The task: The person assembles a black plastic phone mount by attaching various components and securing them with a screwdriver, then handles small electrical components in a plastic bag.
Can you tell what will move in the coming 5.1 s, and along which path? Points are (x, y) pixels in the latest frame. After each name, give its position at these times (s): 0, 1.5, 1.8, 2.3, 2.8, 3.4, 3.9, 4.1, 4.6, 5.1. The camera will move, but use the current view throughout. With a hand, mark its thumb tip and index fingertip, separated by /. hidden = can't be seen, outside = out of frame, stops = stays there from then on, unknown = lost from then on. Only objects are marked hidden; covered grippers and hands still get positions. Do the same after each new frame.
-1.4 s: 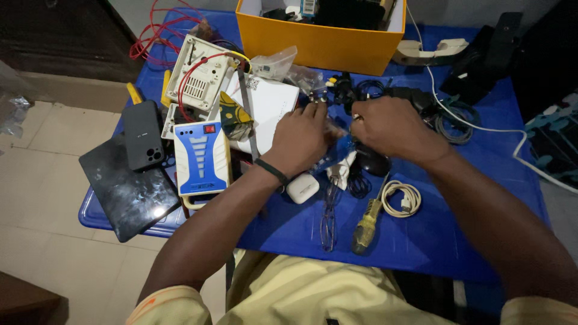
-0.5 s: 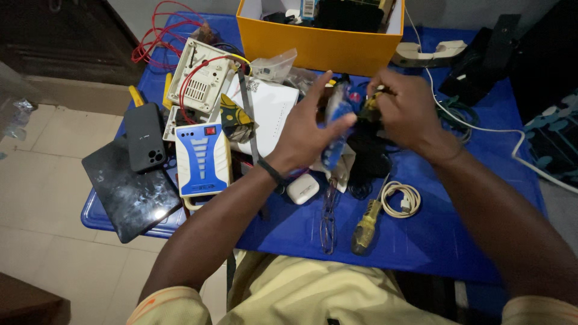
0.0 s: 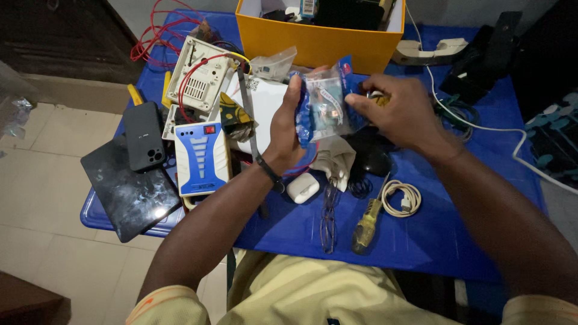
wall socket in blue and clear plastic bag: (325, 104) (356, 88) (361, 86) (368, 76) (360, 76) (377, 94) (351, 111) (341, 111) (324, 97) (330, 99)
green and yellow patterned cloth: (377, 97) (414, 89) (424, 83) (432, 75) (423, 83) (420, 98) (396, 91) (394, 89) (322, 121) (321, 121)
left hand: (292, 81)/(327, 71) (298, 83)/(319, 81) (314, 91)/(322, 84) (312, 92)/(317, 79) (308, 87)/(315, 92) (362, 146)/(324, 63) (342, 122)/(358, 103) (320, 109)/(356, 101) (279, 91)/(347, 92) (296, 93)/(345, 100)
right hand: (349, 100)/(362, 92) (403, 61)/(416, 87) (419, 53)/(422, 78) (432, 47)/(430, 65) (418, 52)/(430, 77) (409, 68)/(414, 89) (417, 56)/(379, 61) (397, 69)/(395, 40) (323, 152)/(312, 141) (337, 140)/(326, 132)

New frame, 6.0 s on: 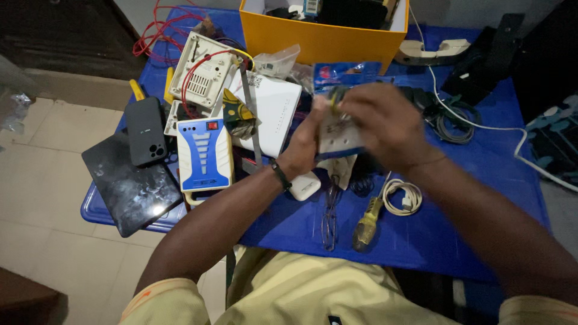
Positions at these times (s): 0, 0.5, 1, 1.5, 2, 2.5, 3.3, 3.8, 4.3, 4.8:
wall socket in blue and clear plastic bag: (339, 117) (343, 149) (341, 147) (342, 123) (336, 135) (338, 132) (317, 111) (321, 113) (332, 89) (320, 78)
green and yellow patterned cloth: (338, 99) (329, 117) (326, 122) (358, 81) (343, 100) (354, 88) (338, 117) (346, 107) (365, 87) (324, 119)
left hand: (317, 105)/(349, 108) (343, 135)/(353, 122) (343, 131)/(353, 124) (333, 121)/(330, 87) (338, 115)/(344, 102) (334, 117)/(340, 91) (294, 80)/(311, 52) (293, 79)/(306, 51) (332, 113)/(342, 97) (306, 89)/(321, 79)
right hand: (353, 113)/(343, 106) (343, 133)/(335, 121) (347, 135)/(333, 128) (368, 97)/(360, 82) (356, 113)/(345, 102) (370, 102)/(358, 87) (344, 129)/(345, 110) (341, 121)/(349, 108) (356, 97)/(368, 83) (343, 132)/(334, 120)

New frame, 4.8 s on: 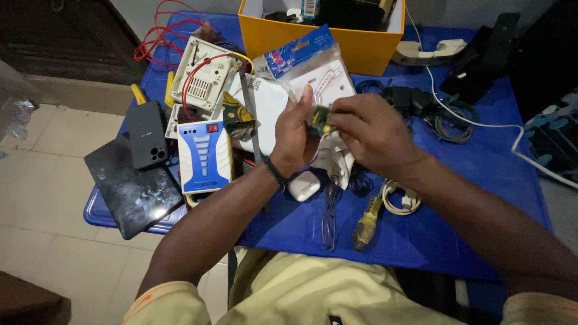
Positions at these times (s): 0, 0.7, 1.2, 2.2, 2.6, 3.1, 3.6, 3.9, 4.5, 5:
wall socket in blue and clear plastic bag: (318, 79) (311, 82) (308, 83) (321, 90) (338, 86) (324, 97) (329, 103) (309, 104) (313, 82) (320, 79)
green and yellow patterned cloth: (322, 120) (324, 125) (320, 126) (332, 117) (341, 108) (317, 146) (329, 128) (310, 163) (345, 116) (341, 115)
left hand: (304, 91)/(319, 80) (289, 86)/(314, 79) (284, 82)/(314, 74) (292, 84)/(328, 79) (312, 96)/(341, 91) (310, 105)/(333, 100) (310, 103)/(339, 109) (282, 86)/(320, 87) (304, 84)/(286, 59) (319, 97)/(294, 74)
right hand: (341, 132)/(332, 121) (333, 135)/(324, 126) (334, 144)/(322, 132) (350, 118)/(337, 107) (358, 118)/(345, 100) (330, 158)/(319, 144) (347, 135)/(336, 118) (330, 170)/(317, 162) (354, 124)/(352, 109) (345, 124)/(349, 110)

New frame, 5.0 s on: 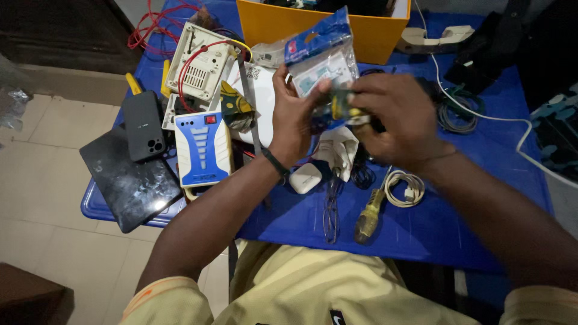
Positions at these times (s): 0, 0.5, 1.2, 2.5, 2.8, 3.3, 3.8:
wall socket in blue and clear plastic bag: (322, 68) (323, 74) (328, 76) (334, 89) (322, 86) (318, 82) (326, 88)
green and yellow patterned cloth: (345, 106) (348, 92) (349, 99) (328, 127) (323, 137) (316, 139) (312, 147)
left hand: (322, 87)/(296, 63) (318, 81)/(306, 63) (332, 91)/(317, 66) (306, 88)/(342, 87) (284, 72)/(337, 70) (280, 70)/(335, 62) (287, 74)/(343, 69)
right hand: (350, 115)/(354, 101) (364, 106)/(358, 88) (367, 111)/(359, 96) (344, 130)/(336, 123) (339, 148)/(329, 136) (330, 150)/(321, 138) (325, 166)/(316, 146)

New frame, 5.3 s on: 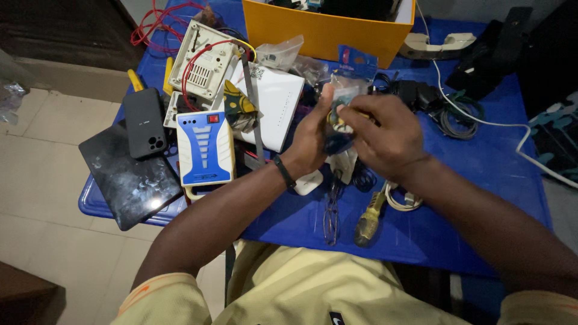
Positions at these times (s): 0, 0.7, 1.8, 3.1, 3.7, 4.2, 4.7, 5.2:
wall socket in blue and clear plastic bag: (349, 92) (353, 102) (349, 105) (335, 95) (330, 96) (332, 100) (337, 121) (339, 111)
green and yellow patterned cloth: (339, 117) (354, 108) (364, 94) (338, 105) (343, 90) (333, 87) (319, 98) (331, 87)
left hand: (322, 94)/(354, 101) (331, 100)/(363, 100) (335, 103)/(351, 82) (317, 104)/(332, 95) (311, 90)/(336, 76) (315, 97)/(326, 87) (321, 110)/(335, 101) (322, 100)/(334, 93)
right hand: (356, 127)/(342, 111) (358, 119)/(359, 106) (368, 100)/(369, 85) (355, 116)/(346, 101) (354, 104)/(349, 85) (347, 99)/(339, 81) (334, 110)/(323, 92) (349, 101)/(336, 82)

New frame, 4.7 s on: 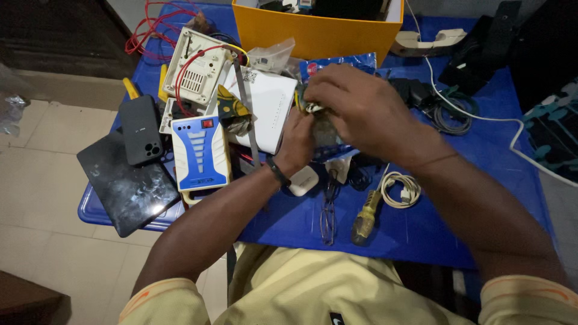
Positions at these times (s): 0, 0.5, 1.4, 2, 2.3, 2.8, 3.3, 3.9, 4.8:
wall socket in blue and clear plastic bag: (329, 122) (330, 112) (323, 98) (322, 101) (323, 114) (326, 110) (330, 113) (333, 148) (329, 110)
green and yellow patterned cloth: (306, 99) (318, 89) (353, 64) (349, 59) (316, 96) (332, 69) (349, 56) (298, 111) (337, 66)
left hand: (313, 111)/(326, 102) (312, 102)/(324, 94) (303, 96)/(313, 86) (303, 112)/(313, 97) (303, 107)/(314, 90) (299, 103)/(311, 92) (312, 111)/(320, 94) (318, 124)/(324, 116) (311, 109)/(318, 67)
right hand: (323, 111)/(310, 94) (337, 101)/(322, 84) (351, 78)/(364, 58) (352, 71)/(360, 55) (333, 104)/(323, 85) (340, 86)/(338, 63) (352, 72)/(360, 54) (316, 122)/(303, 104) (357, 76)/(349, 59)

